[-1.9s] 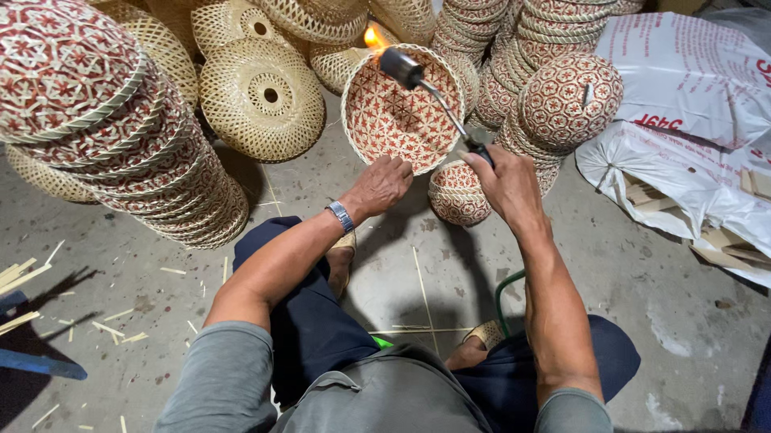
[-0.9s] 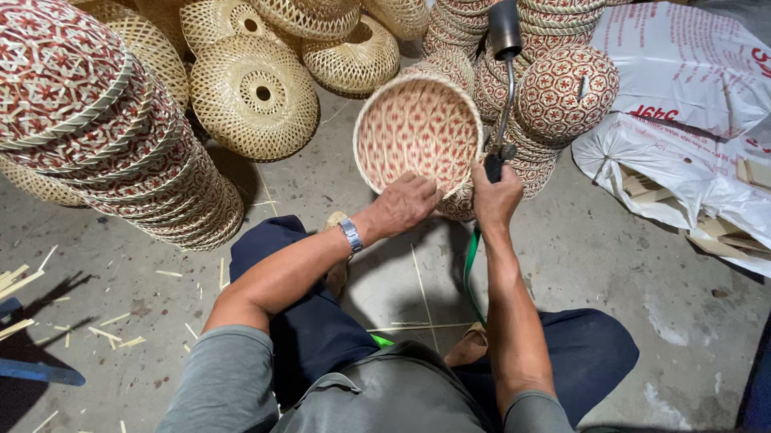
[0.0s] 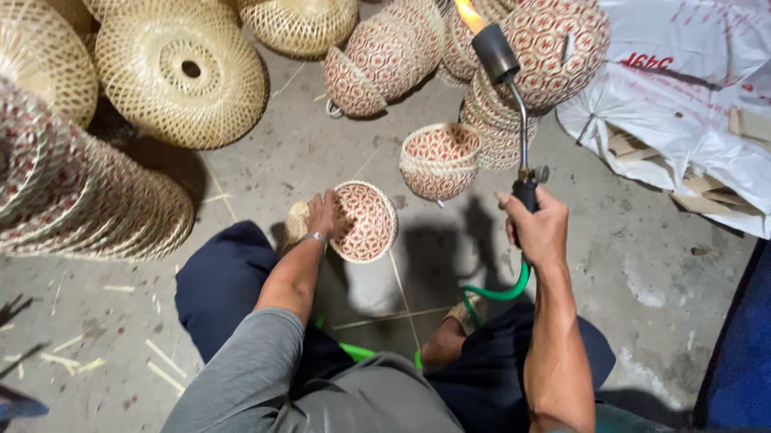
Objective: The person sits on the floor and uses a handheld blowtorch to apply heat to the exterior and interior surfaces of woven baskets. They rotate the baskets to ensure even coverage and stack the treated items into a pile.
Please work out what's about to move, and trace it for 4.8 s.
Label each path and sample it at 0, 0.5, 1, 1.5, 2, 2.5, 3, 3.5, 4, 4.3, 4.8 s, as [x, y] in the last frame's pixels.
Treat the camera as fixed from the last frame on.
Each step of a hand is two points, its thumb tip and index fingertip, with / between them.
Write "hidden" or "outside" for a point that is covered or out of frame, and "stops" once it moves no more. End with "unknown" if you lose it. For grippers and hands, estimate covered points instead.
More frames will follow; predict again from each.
gas blowtorch: [520, 123] [525, 110] [516, 116] [519, 121] [488, 123] [367, 151] [422, 131] [393, 141] [397, 130] [384, 146] [389, 174]
red-patterned woven basket: [360, 221] [364, 200] [361, 216] [382, 224] [363, 94] [365, 97] [360, 105] [356, 76] [351, 65] [340, 49] [329, 50]
left hand: [351, 221]/[330, 189] [345, 200]/[329, 191] [355, 202]/[342, 171] [352, 206]/[348, 205] [317, 114]/[322, 113] [310, 120]/[313, 109] [309, 122]/[307, 107] [304, 112]/[304, 96] [300, 108]/[297, 86] [290, 95]/[276, 74] [279, 88]/[263, 67]
right hand: [501, 196]/[507, 207] [507, 195]/[512, 204] [505, 198]/[510, 206] [510, 200]/[516, 210] [490, 208]/[496, 221] [406, 223]/[417, 215] [432, 206]/[448, 203] [408, 210]/[423, 210] [407, 192]/[425, 195] [406, 210]/[424, 210] [421, 235]/[437, 230]

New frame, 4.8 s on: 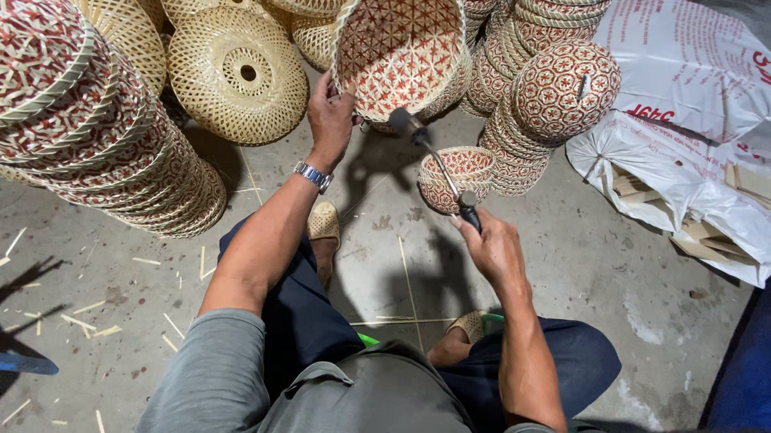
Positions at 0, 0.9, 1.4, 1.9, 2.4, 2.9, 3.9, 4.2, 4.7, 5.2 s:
gas blowtorch: [438, 164] [488, 148] [498, 149] [496, 141] [467, 132] [443, 154] [441, 120] [417, 144] [414, 171] [454, 176]
red-patterned woven basket: [399, 60] [389, 60] [394, 76] [393, 105] [401, 122] [406, 113] [403, 118] [409, 115] [403, 118] [397, 125]
left hand: [354, 85]/[341, 68] [344, 85]/[346, 77] [347, 90]/[350, 88] [348, 99]/[347, 92] [355, 105]/[355, 109] [354, 103]/[351, 106] [356, 103]/[352, 107] [355, 100]/[355, 95] [351, 94]/[352, 92] [349, 103]/[347, 87]
right hand: [461, 217]/[473, 217] [503, 206]/[518, 207] [509, 204]/[526, 211] [506, 197]/[524, 203] [481, 188]/[499, 195] [460, 199]/[476, 202] [462, 182]/[479, 184] [448, 193]/[466, 193] [446, 208]/[462, 204] [476, 214]/[494, 212]

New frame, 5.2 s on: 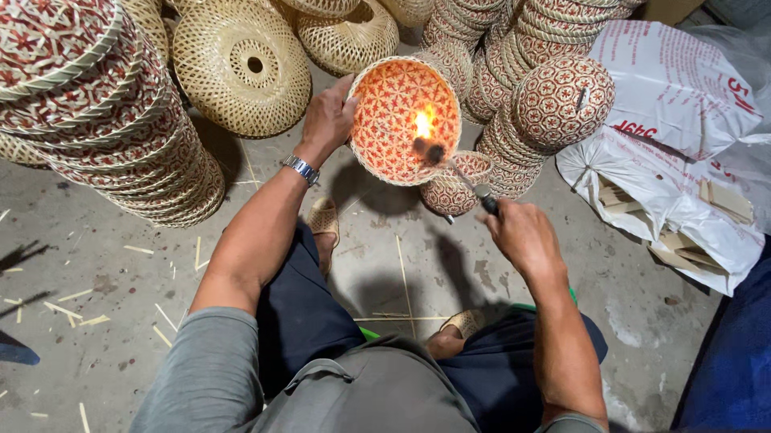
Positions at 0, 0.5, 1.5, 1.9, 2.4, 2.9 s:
gas blowtorch: [458, 174] [463, 129] [502, 172] [496, 182] [473, 175] [448, 171]
red-patterned woven basket: [404, 121] [404, 131] [390, 119] [338, 109] [366, 104] [345, 82]
left hand: [357, 96]/[356, 80] [360, 104]/[358, 84] [355, 144]/[354, 118] [365, 121]/[351, 111] [317, 83]/[326, 90] [294, 69]/[310, 66]
right hand: [478, 213]/[495, 212] [481, 186]/[500, 189] [510, 228]/[521, 242] [505, 235]/[513, 247] [490, 230]/[495, 244] [469, 235]/[477, 248]

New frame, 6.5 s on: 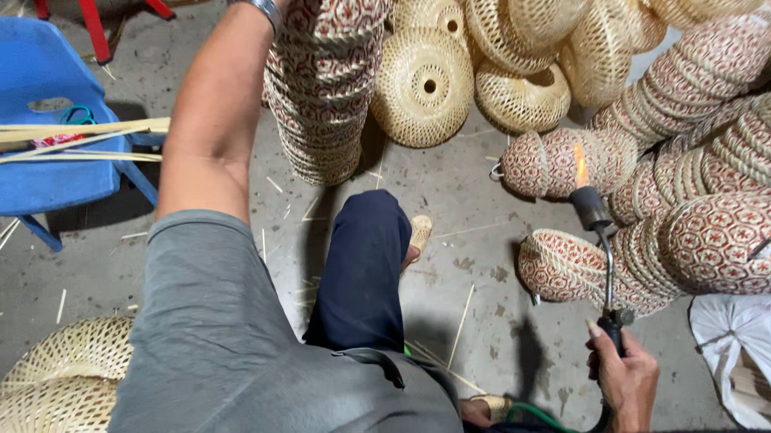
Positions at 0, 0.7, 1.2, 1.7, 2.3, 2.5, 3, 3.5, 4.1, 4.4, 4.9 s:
gas blowtorch: [607, 262] [643, 260] [703, 294] [717, 310] [685, 306] [669, 310] [617, 307] [658, 326] [608, 304] [625, 306] [638, 298]
red-patterned woven basket: [569, 262] [569, 262] [569, 262] [583, 251] [521, 263] [513, 288] [534, 315] [560, 293] [554, 178] [552, 182] [554, 163]
nested red-patterned woven baskets: [545, 268] [545, 268] [545, 268] [572, 275] [534, 287] [539, 311] [572, 336] [568, 371] [553, 375] stops
right hand: [597, 329]/[594, 341] [617, 323]/[613, 342] [661, 350]/[657, 363] [672, 364]/[661, 376] [650, 358]/[654, 370] [625, 347]/[642, 359] [555, 331]/[594, 353] [613, 356]/[627, 371] [611, 368]/[606, 382] [624, 371]/[618, 390] [641, 373]/[628, 389]

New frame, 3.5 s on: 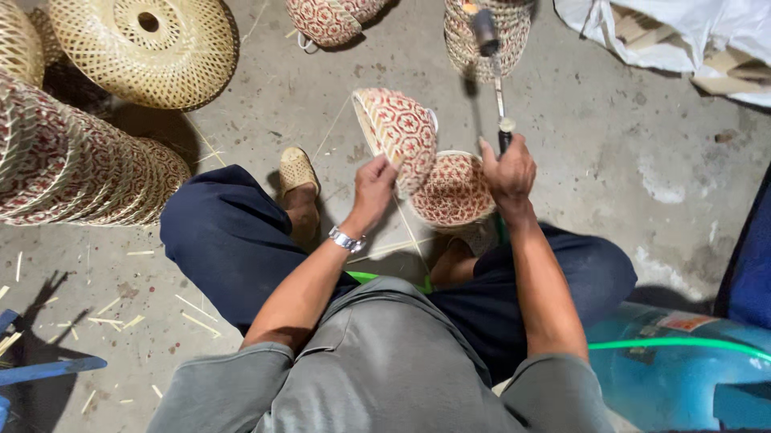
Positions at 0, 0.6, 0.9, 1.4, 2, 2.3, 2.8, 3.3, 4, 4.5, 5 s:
gas blowtorch: [496, 87] [428, 114] [437, 103] [435, 89] [402, 101] [396, 109] [419, 98] [422, 67] [384, 81] [370, 114] [386, 98]
red-patterned woven basket: [395, 137] [285, 46] [286, 52] [270, 32] [255, 25] [251, 23] [243, 23] [267, 58] [270, 24] [251, 25] [245, 27]
nested red-patterned woven baskets: [452, 190] [399, 222] stops
left hand: [398, 163]/[399, 174] [240, 22]/[253, 47] [217, 14]/[223, 46] [182, 7]/[208, 4] [176, 21]/[206, 6] [182, 27]/[207, 13] [152, 2]/[188, 14] [213, 16]/[226, 50] [240, 30]/[257, 24] [198, 30]/[213, 10] [188, 36]/[200, 16]
right hand: [485, 142]/[504, 143] [465, 163]/[475, 175] [472, 158]/[484, 174] [478, 150]/[485, 169] [449, 161]/[452, 169] [437, 170]/[441, 178] [456, 151]/[466, 173] [461, 120]/[475, 144] [429, 134]/[442, 150] [412, 161]/[428, 168] [422, 147]/[437, 160]

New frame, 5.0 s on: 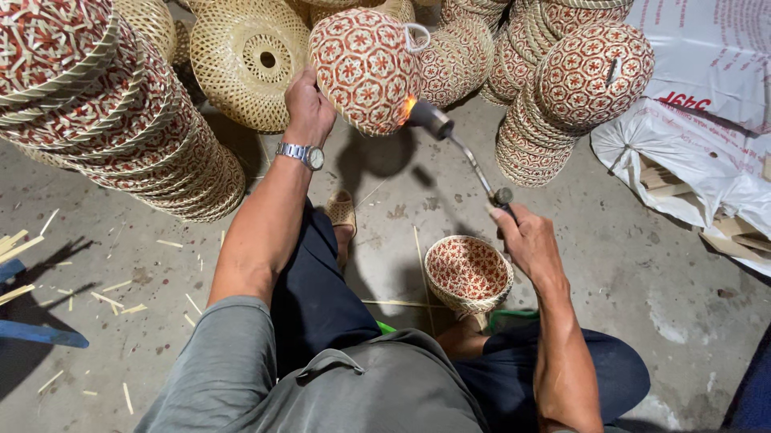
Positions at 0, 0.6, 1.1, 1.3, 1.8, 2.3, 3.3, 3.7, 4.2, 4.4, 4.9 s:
gas blowtorch: [471, 160] [497, 138] [483, 155] [464, 173] [495, 167] [489, 134] [504, 151] [529, 138] [537, 104] [510, 83] [535, 101]
red-patterned woven basket: [365, 71] [366, 65] [362, 60] [362, 61] [368, 68] [386, 105] [387, 59] [405, 60] [423, 77] stops
left hand: [309, 63]/[323, 51] [308, 53]/[319, 50] [290, 50]/[308, 41] [292, 53]/[310, 41] [290, 49]/[308, 36] [367, 78]/[374, 78] [399, 130]/[400, 129] [406, 143]/[408, 141] [412, 158]/[416, 152] [417, 163]/[418, 158] [426, 169]/[431, 162]
right hand: [493, 210]/[500, 224] [519, 192]/[523, 212] [507, 212]/[511, 232] [498, 221]/[502, 238] [524, 215]/[522, 238] [519, 186]/[524, 210] [530, 201]/[536, 218] [549, 185]/[555, 205] [551, 150]/[560, 177] [529, 136]/[534, 148] [525, 167]/[528, 188]

